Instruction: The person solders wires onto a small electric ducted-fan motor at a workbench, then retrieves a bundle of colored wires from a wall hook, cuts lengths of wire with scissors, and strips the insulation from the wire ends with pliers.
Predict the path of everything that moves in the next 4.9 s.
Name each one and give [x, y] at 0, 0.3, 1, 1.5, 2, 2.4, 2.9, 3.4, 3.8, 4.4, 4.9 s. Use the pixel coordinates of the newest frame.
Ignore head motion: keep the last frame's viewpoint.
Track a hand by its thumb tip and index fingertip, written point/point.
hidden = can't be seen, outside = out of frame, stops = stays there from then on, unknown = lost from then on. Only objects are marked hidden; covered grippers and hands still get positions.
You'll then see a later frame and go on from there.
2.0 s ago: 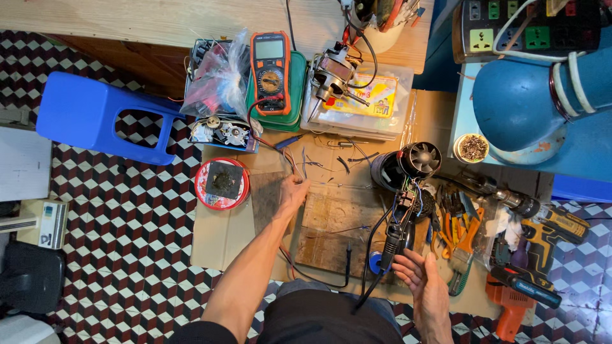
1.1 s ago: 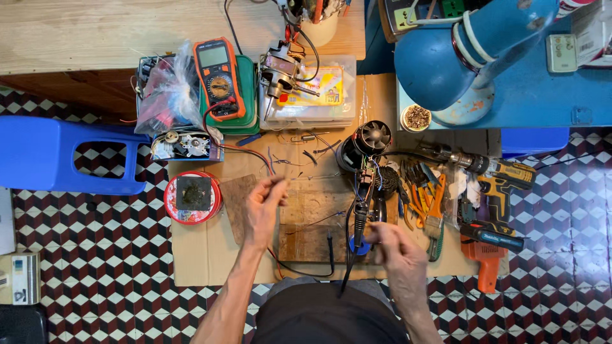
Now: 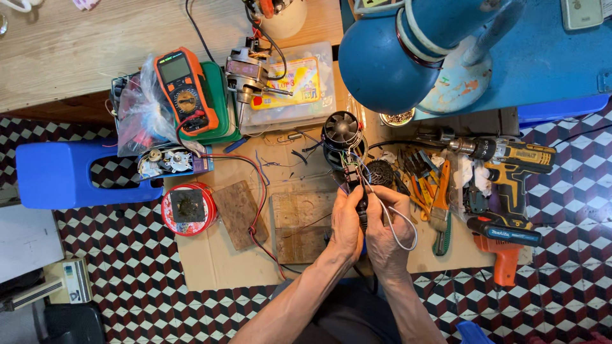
metal loop-ended tweezers: [393, 216] [393, 215] [386, 218] [385, 221] [379, 221] [399, 214] [394, 214] [386, 225] [375, 227] [391, 222] [392, 222]

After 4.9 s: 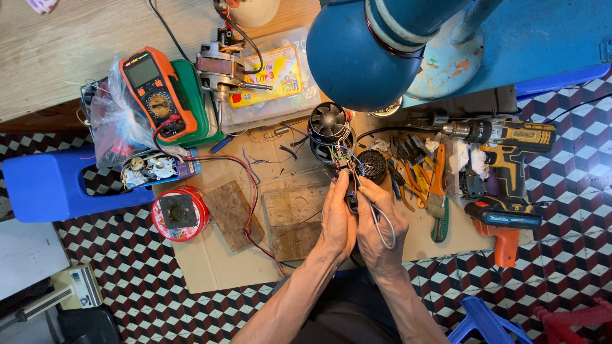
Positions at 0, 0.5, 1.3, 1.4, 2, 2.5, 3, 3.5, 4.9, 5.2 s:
metal loop-ended tweezers: [379, 217] [373, 218] [387, 203] [384, 203] [385, 200] [383, 200] [377, 201] [375, 200] [369, 205] [367, 209]
left hand: [339, 177]/[350, 172] [340, 177]/[353, 172] [342, 175]/[354, 169] [342, 175]/[355, 169] [341, 174]/[355, 165] [340, 176]/[353, 168] [340, 176]/[353, 168] [339, 175]/[354, 167] [335, 157]/[344, 167] [335, 156]/[347, 166]
right hand: [360, 196]/[363, 187] [356, 196]/[358, 189] [364, 186]/[364, 178] [363, 186]/[363, 177] [363, 181]/[363, 172] [360, 182]/[362, 172] [357, 183]/[359, 173] [357, 181]/[358, 170] [355, 182]/[357, 175] [353, 186]/[354, 179]

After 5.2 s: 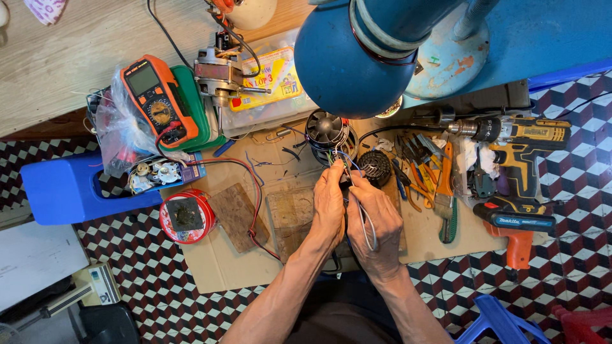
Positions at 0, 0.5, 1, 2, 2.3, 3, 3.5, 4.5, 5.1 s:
metal loop-ended tweezers: [365, 219] [361, 217] [378, 214] [373, 216] [369, 215] [368, 212] [396, 183] [388, 147] [371, 153]
left hand: [335, 162]/[347, 172] [334, 163]/[346, 173] [334, 164]/[349, 170] [333, 165]/[350, 170] [332, 165]/[349, 172] [324, 167]/[343, 172] [341, 173]/[352, 171] [346, 171]/[345, 158] [347, 172]/[345, 158]
right hand: [351, 195]/[352, 188] [348, 195]/[350, 186] [356, 193]/[358, 183] [355, 194]/[356, 184] [350, 194]/[353, 185] [352, 191]/[353, 181] [367, 172]/[370, 167] [362, 156]/[363, 153] [352, 160]/[351, 154]

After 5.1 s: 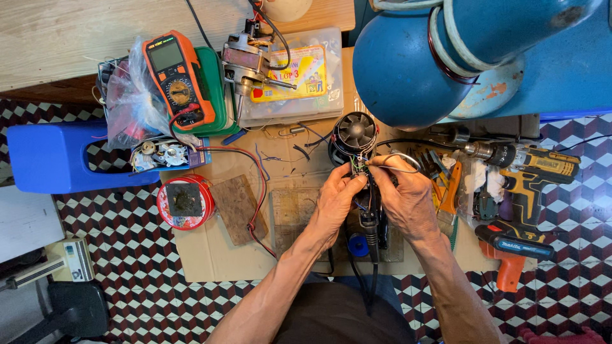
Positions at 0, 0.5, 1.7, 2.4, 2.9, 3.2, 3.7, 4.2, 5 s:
metal loop-ended tweezers: [394, 163] [429, 172] [410, 213] [396, 219] [402, 230] [400, 230] [403, 226] [408, 236] [391, 242]
left hand: [362, 179]/[359, 165] [361, 179]/[358, 165] [351, 169]/[356, 169] stops
right hand: [374, 168]/[372, 161] [396, 173]/[396, 168] [382, 194]/[384, 186] [375, 198]/[380, 190] [382, 208]/[387, 199] [380, 208]/[384, 200] [380, 205]/[384, 197] [384, 209]/[387, 201] [375, 216]/[378, 208]

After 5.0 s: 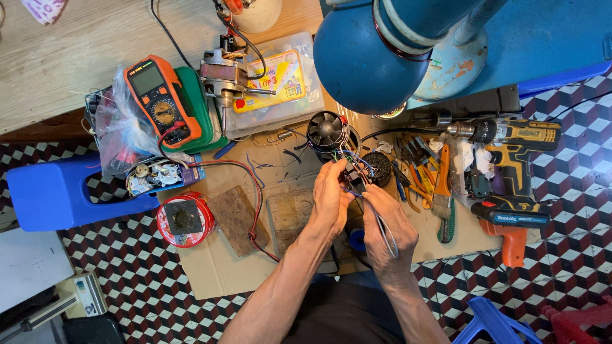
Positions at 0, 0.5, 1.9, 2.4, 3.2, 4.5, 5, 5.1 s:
metal loop-ended tweezers: [383, 227] [380, 228] [399, 216] [397, 217] [391, 215] [383, 215] [411, 195] [411, 195]
right hand: [365, 204]/[366, 196] [365, 204]/[365, 194] [373, 197]/[371, 186] [371, 198]/[371, 187] [368, 196]/[368, 185] [367, 190]/[368, 180] [381, 182]/[377, 174] [380, 182]/[375, 173]

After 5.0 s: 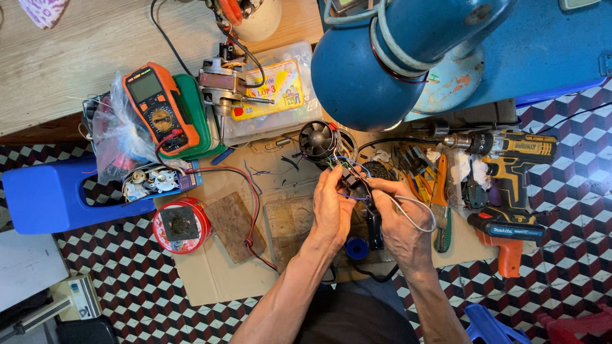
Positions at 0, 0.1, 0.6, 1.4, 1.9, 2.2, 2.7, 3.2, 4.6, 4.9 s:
metal loop-ended tweezers: [407, 207] [407, 208] [414, 198] [412, 206] [397, 201] [392, 202] [381, 207] [382, 200] [406, 213] [414, 215]
right hand: [377, 194]/[374, 185] [377, 194]/[372, 185] [381, 191]/[371, 184] [380, 196]/[375, 188] [370, 188]/[366, 178] [368, 190]/[364, 180] [360, 192]/[356, 181] [361, 190]/[357, 177] [378, 196]/[375, 188] [387, 198]/[383, 190]

